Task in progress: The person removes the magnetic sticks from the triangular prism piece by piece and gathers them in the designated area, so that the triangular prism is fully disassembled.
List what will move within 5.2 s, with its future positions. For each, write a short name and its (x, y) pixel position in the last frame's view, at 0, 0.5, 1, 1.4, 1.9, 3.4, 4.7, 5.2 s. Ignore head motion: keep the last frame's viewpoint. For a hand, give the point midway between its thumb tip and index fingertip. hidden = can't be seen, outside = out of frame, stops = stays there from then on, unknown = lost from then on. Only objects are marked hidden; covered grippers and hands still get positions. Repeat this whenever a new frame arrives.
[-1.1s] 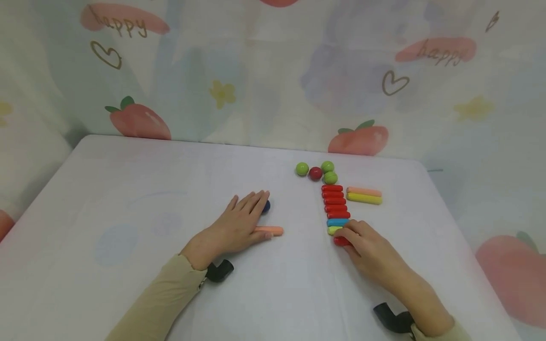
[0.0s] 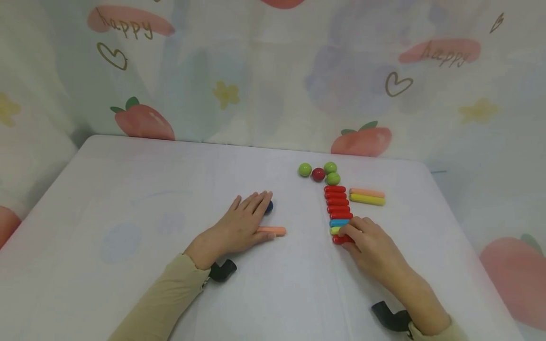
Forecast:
long peach magnetic stick: (271, 231) (271, 231) (270, 231) (270, 230) (273, 229) (270, 230) (280, 226) (296, 217)
right hand: (348, 243) (322, 231) (290, 230) (284, 232) (290, 230) (279, 230) (288, 227) (302, 218)

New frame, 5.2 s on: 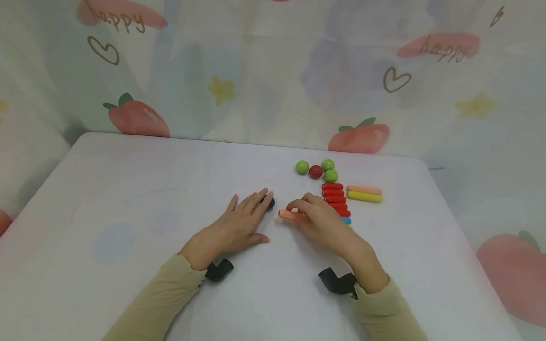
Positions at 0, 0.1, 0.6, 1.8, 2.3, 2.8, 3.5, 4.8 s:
long peach magnetic stick: (293, 215) (297, 213) (333, 199) (363, 198) (362, 203) (364, 203) (364, 202) (370, 203)
dark blue magnetic ball: (268, 203) (268, 203) (268, 203) (268, 201) (275, 210) (276, 216) stops
short red magnetic stick: hidden hidden hidden (255, 211) (258, 213) (261, 216) stops
left hand: (281, 216) (281, 216) (280, 213) (263, 214) (264, 212) (269, 214) stops
right hand: (299, 216) (305, 214) (335, 202) (366, 201) (368, 203) (372, 203) (374, 202) (284, 223)

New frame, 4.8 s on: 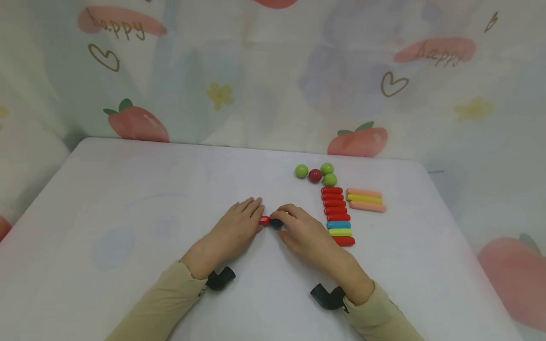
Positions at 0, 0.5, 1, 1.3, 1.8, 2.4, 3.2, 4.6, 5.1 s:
dark blue magnetic ball: (276, 222) (278, 220) (282, 218) (285, 216) (295, 200) (310, 177) (312, 160) (310, 165) (310, 165)
right hand: (284, 226) (282, 224) (287, 220) (289, 218) (299, 204) (314, 178) (319, 159) (314, 165) (294, 200)

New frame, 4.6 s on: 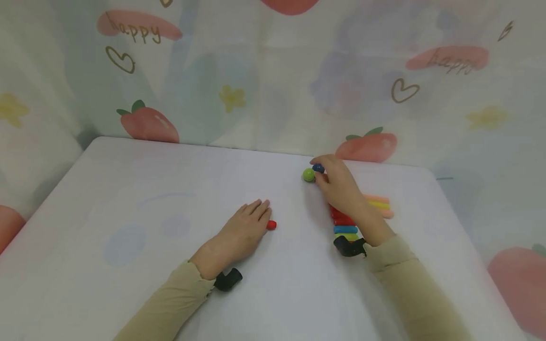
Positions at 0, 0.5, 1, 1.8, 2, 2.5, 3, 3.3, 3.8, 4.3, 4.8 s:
short red magnetic stick: (270, 224) (269, 225) (266, 226) (281, 222) (284, 222) (291, 217) (311, 216) (330, 225) (357, 240) (352, 251) hidden
green magnetic ball: hidden hidden (248, 223) (262, 221) (265, 220) (271, 218) (270, 211) (270, 206) (279, 190) (284, 177) hidden
left hand: (276, 219) (279, 219) (262, 223) (275, 225) (277, 223) (284, 219) (283, 213) (284, 208) (292, 191) (298, 179) unknown
right hand: (323, 169) (302, 203) (290, 220) (286, 224) (287, 224) (296, 219) (315, 219) (334, 227) (357, 243) (355, 255) unknown

